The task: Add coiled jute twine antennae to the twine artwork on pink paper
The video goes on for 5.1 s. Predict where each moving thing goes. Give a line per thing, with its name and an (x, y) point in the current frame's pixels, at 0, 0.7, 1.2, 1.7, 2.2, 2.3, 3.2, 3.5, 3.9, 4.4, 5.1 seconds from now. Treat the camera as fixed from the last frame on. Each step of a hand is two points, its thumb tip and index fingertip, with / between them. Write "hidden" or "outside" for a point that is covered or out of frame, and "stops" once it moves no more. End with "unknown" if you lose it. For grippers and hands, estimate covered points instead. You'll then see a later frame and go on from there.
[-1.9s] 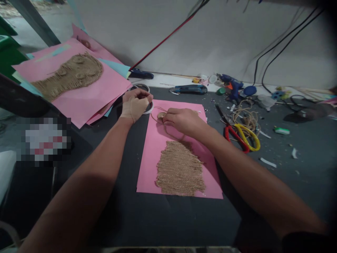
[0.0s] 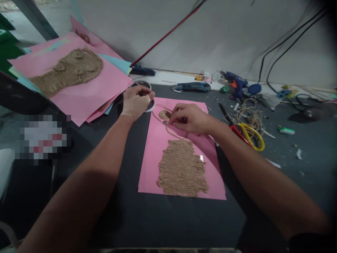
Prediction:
right hand: (173, 124)/(168, 126) (174, 125)/(169, 126) (175, 125)/(169, 126) (178, 122)/(169, 125) (177, 123)/(169, 126) (176, 122)/(170, 126) (170, 119)/(167, 120) stops

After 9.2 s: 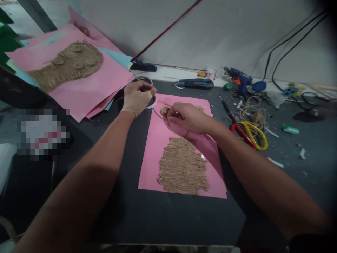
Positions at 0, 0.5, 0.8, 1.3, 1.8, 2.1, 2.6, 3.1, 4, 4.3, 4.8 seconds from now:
right hand: (169, 118)/(171, 121) (172, 115)/(169, 114) (173, 113)/(169, 115) (174, 117)/(172, 117) (171, 120)/(168, 118) (171, 120)/(168, 120) (172, 120)/(168, 119) (172, 118)/(168, 118) (171, 116)/(167, 116) (180, 110)/(176, 109) (207, 99)/(204, 102)

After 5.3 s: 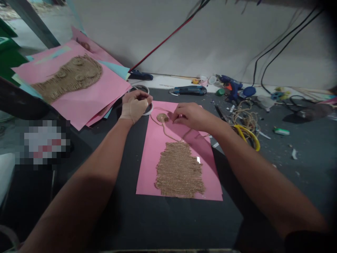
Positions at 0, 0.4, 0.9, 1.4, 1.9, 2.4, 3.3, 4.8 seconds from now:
left hand: (151, 98)/(149, 99) (151, 98)/(149, 99) (151, 98)/(149, 99) (151, 98)/(149, 100) (151, 98)/(149, 99) (150, 98)/(149, 99) (148, 99)/(147, 99) (152, 115)/(161, 106)
right hand: (177, 119)/(173, 122) (168, 122)/(168, 125) (167, 123)/(166, 125) (166, 121)/(166, 123) (162, 124)/(168, 121) (162, 123)/(169, 120) (172, 117)/(164, 114) (174, 113)/(166, 116)

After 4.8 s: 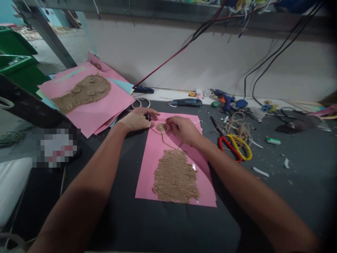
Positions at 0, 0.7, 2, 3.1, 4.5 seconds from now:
white tape roll: hidden hidden hidden (143, 117) (153, 96)
left hand: (153, 125)/(160, 117) (151, 126)/(161, 119) (152, 127)/(160, 123) (144, 124)/(145, 122) (155, 105)/(152, 102)
right hand: (172, 124)/(165, 126) (168, 124)/(164, 121) (169, 125)/(165, 122) (169, 124)/(164, 121) (225, 149)/(243, 146)

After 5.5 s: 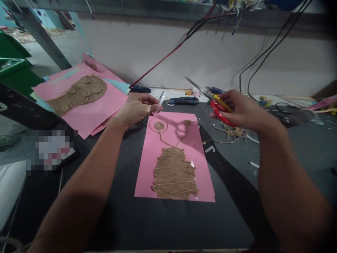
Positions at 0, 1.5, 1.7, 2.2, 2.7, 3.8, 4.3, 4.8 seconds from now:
scissors with red and yellow handles: (216, 102) (191, 115) (191, 115) (190, 114) (190, 115) (197, 117) (220, 127) (227, 128)
white tape roll: (157, 102) (155, 104) (155, 104) (154, 103) (148, 108) (149, 114) hidden hidden
small white piece of tape: hidden hidden hidden hidden hidden (144, 111) (143, 114) (151, 113)
left hand: (163, 108)/(160, 108) (160, 108)/(159, 107) (160, 108)/(159, 107) (159, 108)/(157, 107) (150, 117)/(149, 113) (159, 111)/(160, 107) (159, 115)/(160, 109) (165, 114)/(166, 110)
right hand: (208, 114)/(216, 101) (192, 120)/(193, 115) (192, 120)/(193, 115) (191, 120)/(193, 116) (192, 121)/(194, 117) (197, 119)/(201, 115) (222, 127)/(228, 125) (172, 116)/(170, 115)

